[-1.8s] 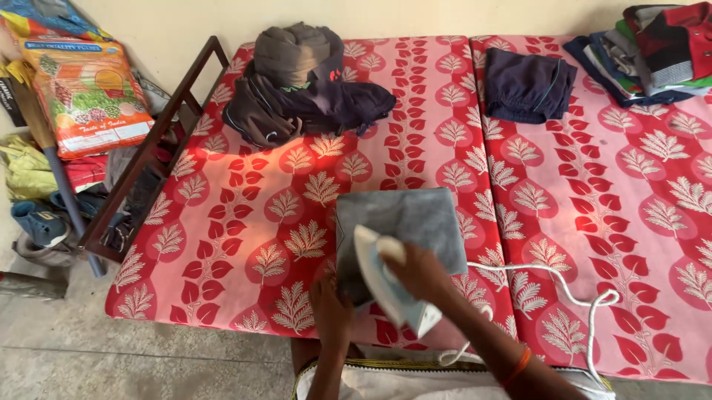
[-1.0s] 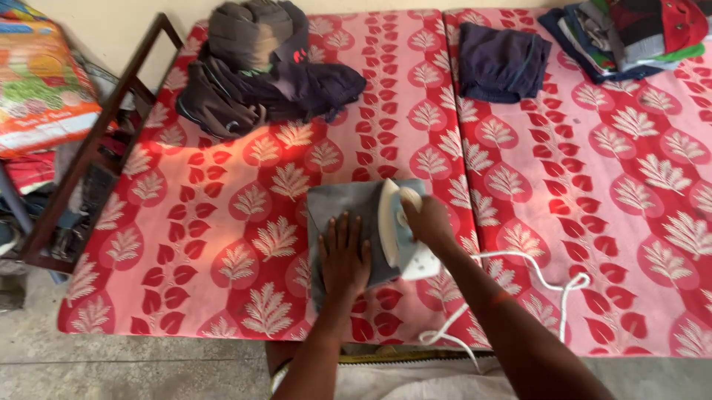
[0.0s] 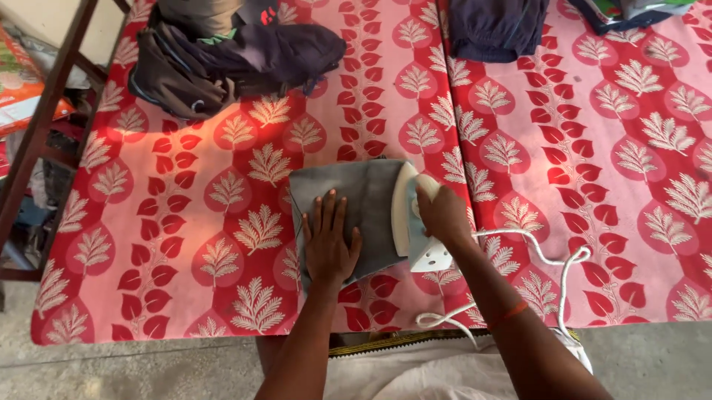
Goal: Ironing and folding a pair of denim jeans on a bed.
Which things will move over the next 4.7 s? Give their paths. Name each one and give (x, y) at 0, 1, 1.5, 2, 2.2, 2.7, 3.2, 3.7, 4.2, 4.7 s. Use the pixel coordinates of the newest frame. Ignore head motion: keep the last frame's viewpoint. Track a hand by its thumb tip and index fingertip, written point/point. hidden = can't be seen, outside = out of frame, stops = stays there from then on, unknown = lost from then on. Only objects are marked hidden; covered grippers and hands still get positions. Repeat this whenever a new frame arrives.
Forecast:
white and blue electric iron: (419, 219) (429, 215) (429, 214) (434, 212) (415, 219) (409, 224) (409, 224) (409, 224) (414, 226) (415, 226)
white power cord: (545, 259) (545, 259) (545, 259) (545, 259) (545, 259) (541, 260) (535, 260) (586, 283) (574, 247) (569, 259)
left hand: (355, 227)/(342, 197) (351, 227)/(341, 197) (351, 223)/(340, 195) (350, 224)/(339, 194) (353, 221)/(340, 196) (392, 227)/(386, 196) (394, 231)/(392, 200) (396, 227)/(392, 197) (389, 238)/(390, 204) (390, 248)/(394, 206)
right hand: (416, 186)/(431, 203) (423, 184)/(435, 202) (419, 180)/(429, 206) (437, 194)/(441, 188) (405, 204)/(415, 188) (438, 226)/(435, 212) (445, 254)/(433, 240) (578, 201)/(580, 210) (434, 246)/(424, 225) (428, 241)/(421, 229)

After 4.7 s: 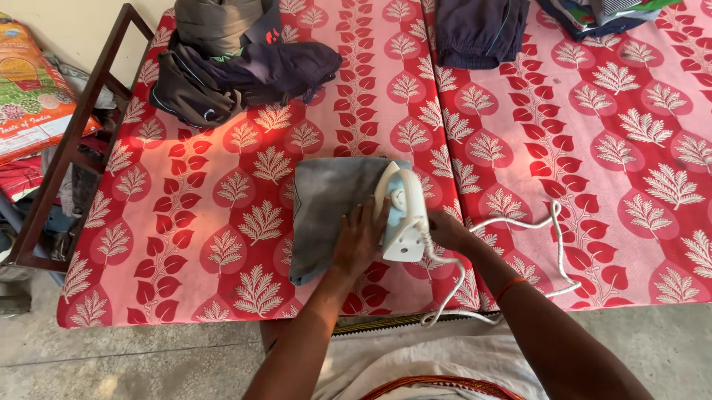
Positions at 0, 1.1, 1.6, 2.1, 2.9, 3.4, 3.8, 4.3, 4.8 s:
white and blue electric iron: (403, 212) (405, 214) (411, 219) (410, 217) (380, 213) (383, 197) (410, 187) (419, 191) (424, 200)
white power cord: (532, 226) (530, 228) (438, 285) stops
left hand: (383, 237)/(384, 194) (368, 233)/(385, 204) (367, 232)/(389, 210) (378, 251)/(373, 209) (352, 240)/(348, 230) (336, 226)/(325, 200) (335, 227)/(326, 201) (344, 222)/(331, 195) (344, 220)/(332, 195)
right hand: (422, 235)/(415, 224) (490, 237)/(485, 233) (565, 213)/(550, 208) (414, 201)/(419, 199) (368, 203)/(376, 198) (372, 179)/(393, 174) (407, 163)/(422, 173) (418, 170)/(432, 183) (426, 180)/(436, 189)

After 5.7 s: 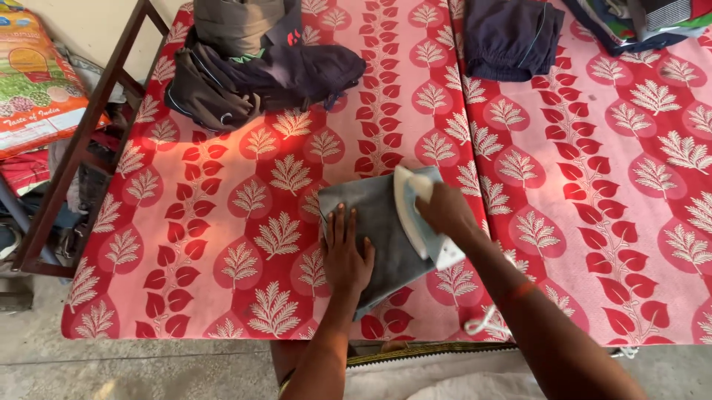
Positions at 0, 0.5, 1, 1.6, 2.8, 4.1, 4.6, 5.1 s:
white and blue electric iron: (424, 218) (409, 236) (390, 238) (368, 236) (378, 313) (436, 197) (429, 235) (450, 241)
left hand: (364, 238)/(351, 210) (364, 239)/(350, 210) (358, 234)/(349, 208) (334, 234)/(332, 210) (322, 237)/(322, 216) (374, 242)/(360, 213) (370, 240)/(358, 211) (371, 264)/(357, 234)
right hand: (417, 200)/(433, 203) (401, 222)/(415, 215) (381, 225)/(394, 216) (361, 225)/(372, 216) (377, 286)/(388, 275) (423, 167)/(449, 173) (424, 217)/(446, 213) (441, 215)/(458, 221)

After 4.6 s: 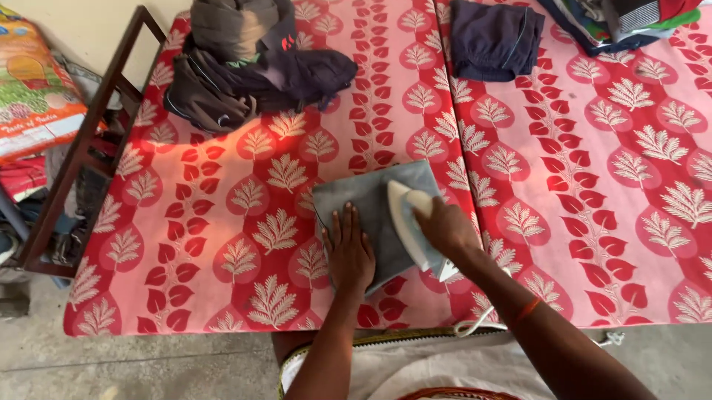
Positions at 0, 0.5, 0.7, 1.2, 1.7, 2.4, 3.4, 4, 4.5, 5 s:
white and blue electric iron: (421, 229) (441, 234) (413, 264) (398, 309) (380, 231) (429, 197) (462, 243) (421, 232) (344, 213) (346, 226)
left hand: (365, 234)/(353, 207) (366, 257)/(352, 228) (364, 286)/(348, 255) (350, 311)/(343, 309) (356, 243)/(336, 218) (354, 242)/(337, 218) (354, 245)/(338, 220) (347, 248)/(333, 222) (336, 246)/(323, 225) (326, 245)/(316, 230)
right hand: (415, 212)/(436, 208) (431, 209)/(448, 215) (400, 254)/(421, 245) (381, 305)/(395, 288) (365, 214)/(382, 207) (408, 169)/(428, 183) (455, 217)/(468, 227) (407, 213)/(422, 217) (326, 199)/(345, 188) (328, 214)/(344, 205)

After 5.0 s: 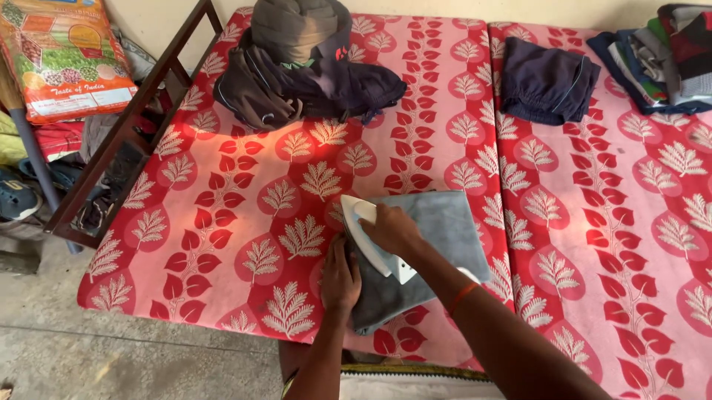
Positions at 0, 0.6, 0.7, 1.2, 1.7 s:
white and blue electric iron: (376, 237) (396, 311) (404, 322) (441, 265) (478, 227)
left hand: (352, 253)/(344, 236) (342, 248)/(346, 237) (341, 247)/(347, 237) (394, 251)/(383, 224) (394, 248)/(386, 221)
right hand: (361, 222)/(376, 215) (383, 305)/(400, 293) (389, 317)/(405, 305) (432, 244)/(451, 240) (481, 194)/(498, 216)

